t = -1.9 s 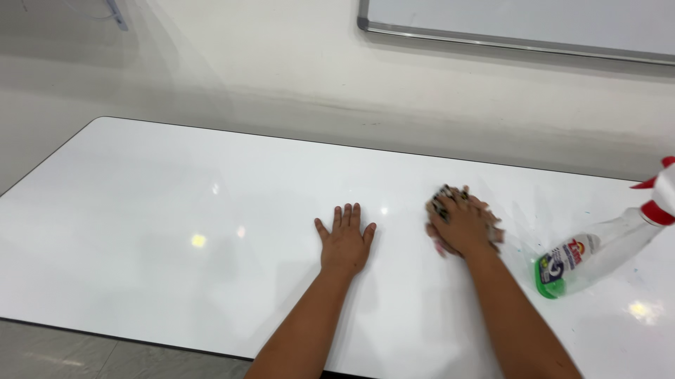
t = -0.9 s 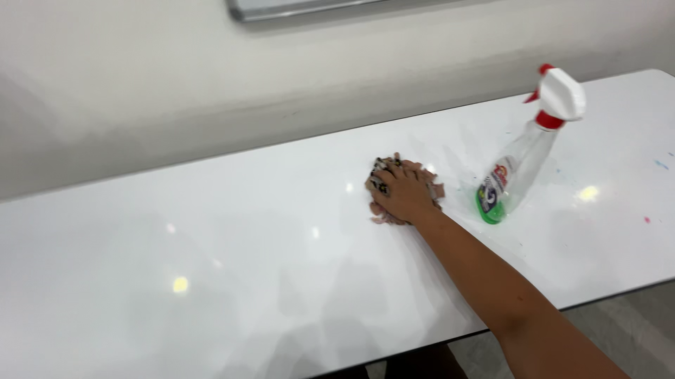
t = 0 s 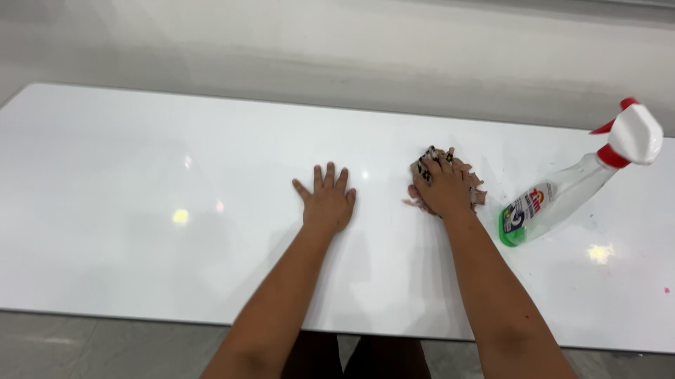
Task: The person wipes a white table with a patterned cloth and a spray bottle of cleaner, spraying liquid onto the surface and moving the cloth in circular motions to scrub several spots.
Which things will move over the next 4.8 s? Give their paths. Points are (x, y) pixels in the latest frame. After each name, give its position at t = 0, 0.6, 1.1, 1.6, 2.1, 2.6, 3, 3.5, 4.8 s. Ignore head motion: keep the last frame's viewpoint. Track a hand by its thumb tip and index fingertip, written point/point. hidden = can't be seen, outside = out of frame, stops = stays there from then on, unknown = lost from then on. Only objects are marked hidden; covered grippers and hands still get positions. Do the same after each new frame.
patterned cloth: (445, 182) (448, 208) (460, 248) (454, 213) (448, 173) (346, 142) (441, 147) (409, 247) (466, 256)
left hand: (351, 191)/(342, 171) (353, 192)/(345, 170) (355, 194)/(343, 173) (358, 194)/(344, 171) (364, 194)/(346, 171) (359, 173)/(327, 158) (359, 177)/(329, 162) (356, 181)/(327, 165) (346, 192)/(341, 180)
right hand: (411, 179)/(421, 161) (415, 209)/(423, 184) (425, 249)/(433, 220) (421, 210)/(435, 189) (416, 162)/(429, 149) (318, 140)/(323, 125) (415, 136)/(426, 128) (369, 252)/(371, 227) (420, 251)/(427, 223)

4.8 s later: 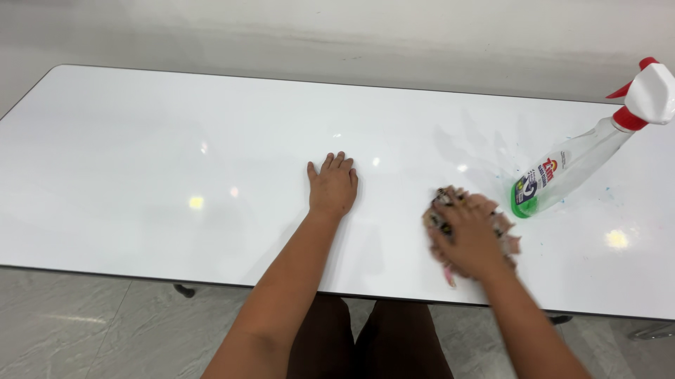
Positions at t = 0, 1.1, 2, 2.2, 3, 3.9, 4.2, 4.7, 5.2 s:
patterned cloth: (469, 233) (369, 181) (333, 185) (391, 164) (417, 162) (434, 161) (392, 192) (434, 199) (429, 239)
left hand: (352, 172)/(348, 161) (352, 162)/(344, 151) (288, 157)/(282, 143) (290, 156)/(283, 142) (279, 151)/(276, 138) (292, 157)/(288, 144) (301, 157)/(297, 135) (350, 176)/(339, 156) (357, 179)/(346, 158)
right hand: (424, 228)/(432, 202) (334, 185)/(335, 151) (303, 187)/(305, 169) (358, 161)/(358, 149) (389, 160)/(393, 146) (402, 166)/(403, 154) (361, 189)/(364, 172) (398, 203)/(396, 181) (391, 247)/(388, 222)

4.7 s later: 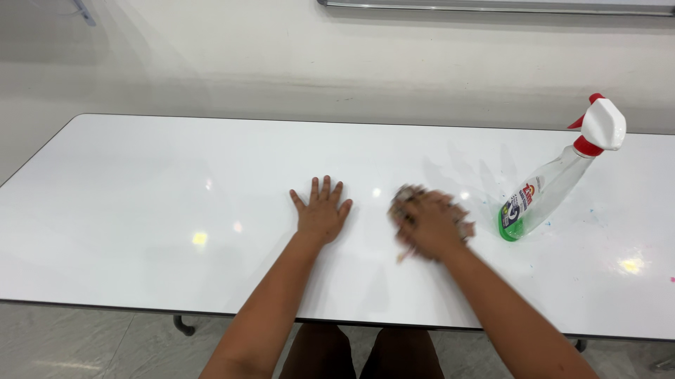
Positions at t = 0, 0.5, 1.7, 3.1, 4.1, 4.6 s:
patterned cloth: (430, 222) (427, 262) (454, 257) (449, 177) (452, 186) (447, 182)
clear spray bottle with red and white trigger: (555, 179) (555, 179) (555, 179) (398, 188) (409, 206) (401, 193)
left hand: (348, 203)/(338, 184) (354, 205)/(344, 186) (488, 193)/(458, 147) (434, 205)/(408, 183) (441, 233)/(408, 212) (433, 219)/(408, 203)
right hand: (395, 227)/(393, 206) (390, 271)/(387, 247) (416, 257)/(415, 231) (488, 157)/(457, 132) (500, 183)/(465, 142) (507, 169)/(464, 141)

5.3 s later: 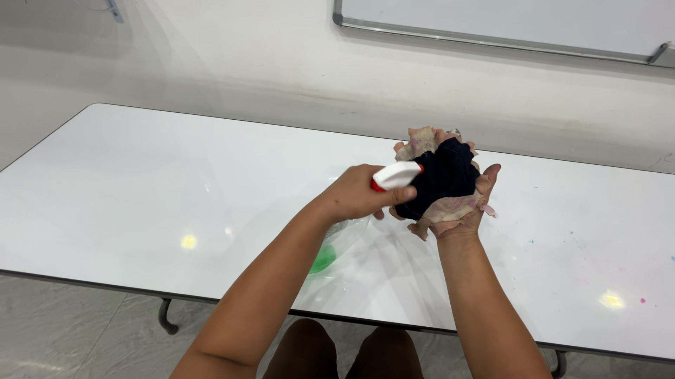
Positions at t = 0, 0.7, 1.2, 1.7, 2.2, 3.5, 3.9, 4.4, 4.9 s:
patterned cloth: (439, 180) (434, 173) (431, 173) (450, 143) (450, 143) (429, 189) (371, 260) (366, 232) (453, 226)
clear spray bottle with red and white trigger: (359, 217) (365, 204) (360, 210) (362, 209) (364, 210) (334, 165) (284, 149) stops
left hand: (417, 195)/(402, 192) (397, 174)/(403, 159) (398, 175)/(405, 169) (403, 178)/(406, 173) (413, 182)/(412, 173) (349, 166)/(329, 130) (299, 147)/(274, 124) (307, 149)/(273, 119) (355, 212)/(353, 189)
right hand: (506, 166)/(453, 139) (500, 157)/(455, 126) (495, 159)/(441, 130) (527, 131)/(477, 99) (533, 131)/(482, 99) (402, 190)/(401, 171) (354, 272)/(345, 250) (356, 241)/(362, 218) (425, 229)/(431, 209)

